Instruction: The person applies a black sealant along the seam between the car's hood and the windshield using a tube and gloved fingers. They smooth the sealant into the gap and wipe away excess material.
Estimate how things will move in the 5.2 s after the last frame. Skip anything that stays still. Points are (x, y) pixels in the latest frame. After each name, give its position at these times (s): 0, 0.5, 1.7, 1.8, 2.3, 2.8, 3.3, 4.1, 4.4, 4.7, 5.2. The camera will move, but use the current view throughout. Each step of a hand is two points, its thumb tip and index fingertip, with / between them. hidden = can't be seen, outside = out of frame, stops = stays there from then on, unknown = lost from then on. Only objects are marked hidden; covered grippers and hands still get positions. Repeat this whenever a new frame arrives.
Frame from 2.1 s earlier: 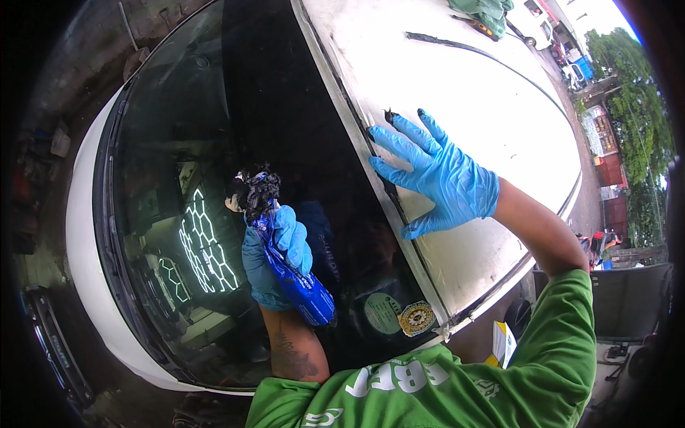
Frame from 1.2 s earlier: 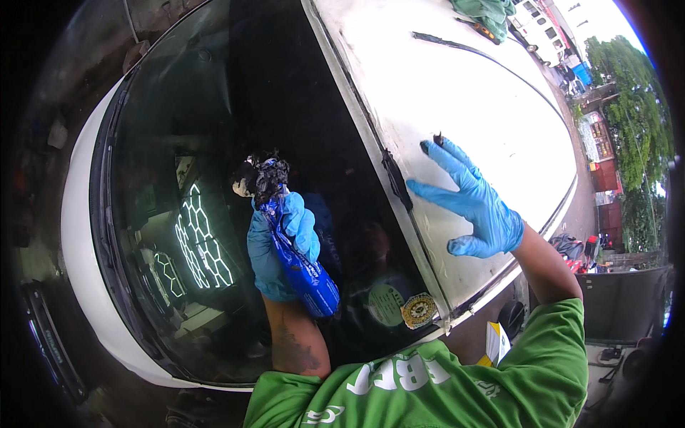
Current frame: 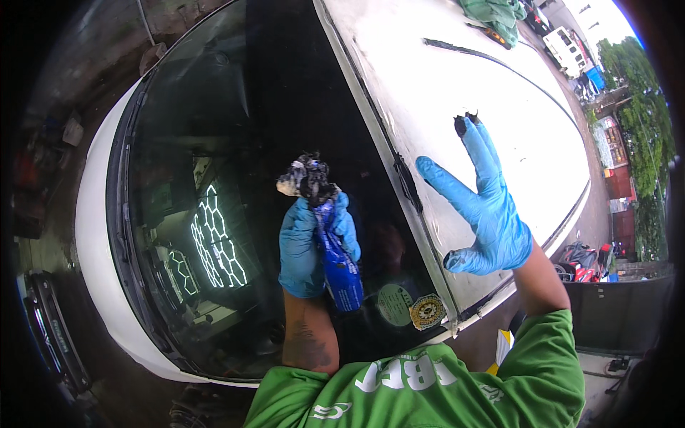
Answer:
blue sealant tube: (331, 244) (348, 249) (328, 234) (325, 232) (324, 234) (326, 232) (326, 231) (321, 233) stops
left hand: (297, 200)/(337, 195) (332, 226)/(331, 186) (297, 188)/(326, 176) (294, 188)/(321, 177) (293, 190)/(321, 178) (295, 190)/(324, 176) (296, 191)/(323, 176) (290, 195)/(317, 180) stops
right hand: (440, 262)/(428, 164) (387, 272)/(356, 177) (433, 246)/(430, 189) (426, 249)/(426, 190) (417, 250)/(414, 193) (449, 257)/(443, 208) (462, 240)/(427, 161) (470, 238)/(464, 168) (429, 239)/(418, 173) (428, 241)/(414, 178) (444, 252)/(428, 195)

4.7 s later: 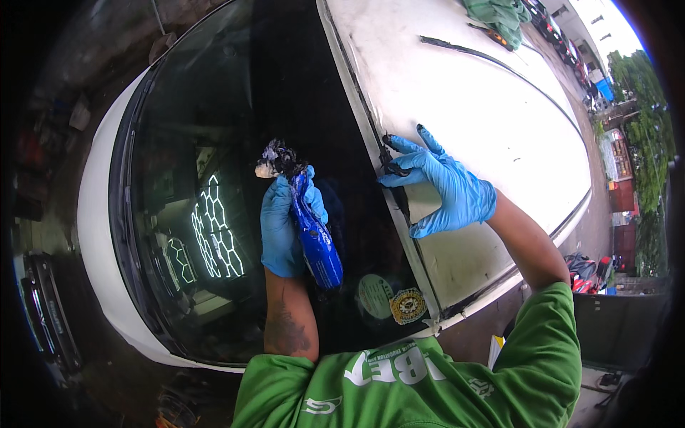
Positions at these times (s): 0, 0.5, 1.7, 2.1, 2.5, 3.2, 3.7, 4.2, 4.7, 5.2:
right hand: (410, 233)/(398, 169) (425, 245)/(411, 187) (433, 305)/(422, 233) (424, 284)/(433, 223) (405, 267)/(417, 217) (417, 305)/(415, 256) (432, 302)/(442, 270) (421, 278)/(440, 250) (410, 270)/(418, 234) (436, 286)/(426, 243)

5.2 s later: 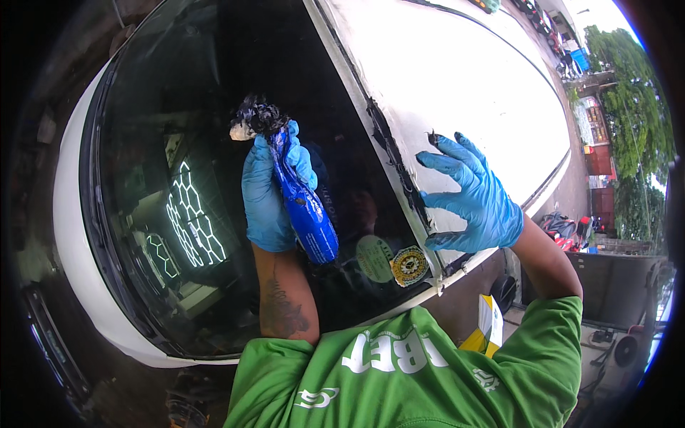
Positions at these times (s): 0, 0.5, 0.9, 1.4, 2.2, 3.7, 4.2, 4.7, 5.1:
right hand: (437, 243)/(425, 198) (430, 243)/(404, 195) (438, 219)/(403, 182) (426, 205)/(390, 155) (411, 196)/(387, 131) (459, 277)/(451, 187) (422, 213)/(408, 121) (430, 214)/(398, 138) (444, 247)/(411, 172)

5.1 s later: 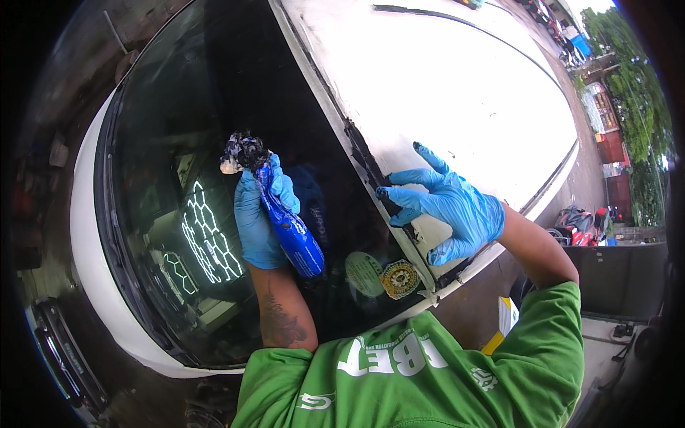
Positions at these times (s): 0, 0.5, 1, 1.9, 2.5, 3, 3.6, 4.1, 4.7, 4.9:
right hand: (427, 262)/(389, 189) (447, 295)/(430, 218) (412, 291)/(415, 228) (414, 314)/(394, 247) (425, 319)/(413, 234) (422, 326)/(401, 266) (424, 332)/(408, 265) (415, 198)/(388, 127) (404, 141)/(344, 118) (407, 142)/(347, 123)

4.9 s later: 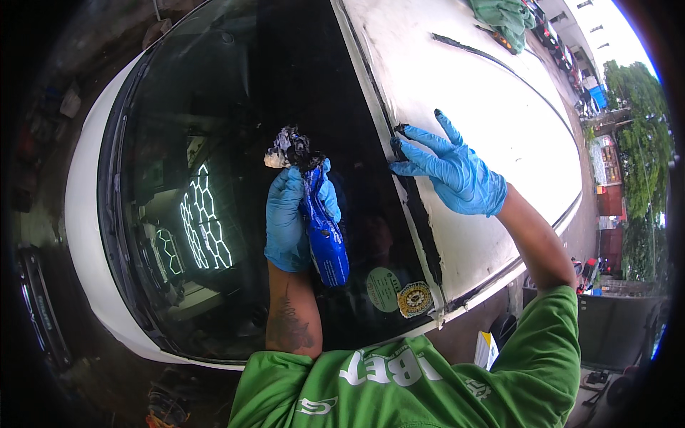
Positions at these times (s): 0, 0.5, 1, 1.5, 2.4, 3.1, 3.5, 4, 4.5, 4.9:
left hand: (290, 172)/(321, 157) (290, 172)/(320, 157) (293, 168)/(323, 157) (279, 170)/(321, 156) (279, 162)/(320, 149) stops
right hand: (445, 172)/(401, 144) (451, 186)/(409, 169) (463, 212)/(419, 213) (491, 263)/(460, 230) (448, 321)/(447, 279) (449, 324)/(449, 280) (452, 324)/(460, 286) (444, 332)/(427, 304) (440, 328)/(429, 299) (421, 307)/(417, 263)

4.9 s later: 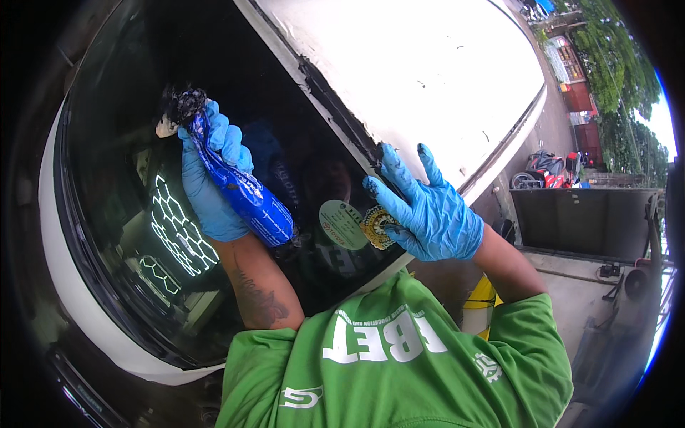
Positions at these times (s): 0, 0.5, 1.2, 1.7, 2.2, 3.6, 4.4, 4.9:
blue sealant tube: (225, 174) (226, 176) (229, 172) (224, 174) (225, 173) (225, 180) (299, 171) (307, 175)
left hand: (175, 134)/(212, 100) (176, 134)/(211, 101) (177, 134)/(216, 99) (178, 136)/(211, 105) (171, 138)/(210, 104) (192, 137)/(209, 109) (273, 122)/(307, 113) (289, 142)/(292, 111)
right hand: (395, 234)/(369, 185) (425, 261)/(405, 216) (432, 233)/(422, 166) (373, 159)/(324, 90) (388, 203)/(342, 138) (432, 272)/(409, 228) (486, 226)/(523, 153) (387, 144)/(376, 20)

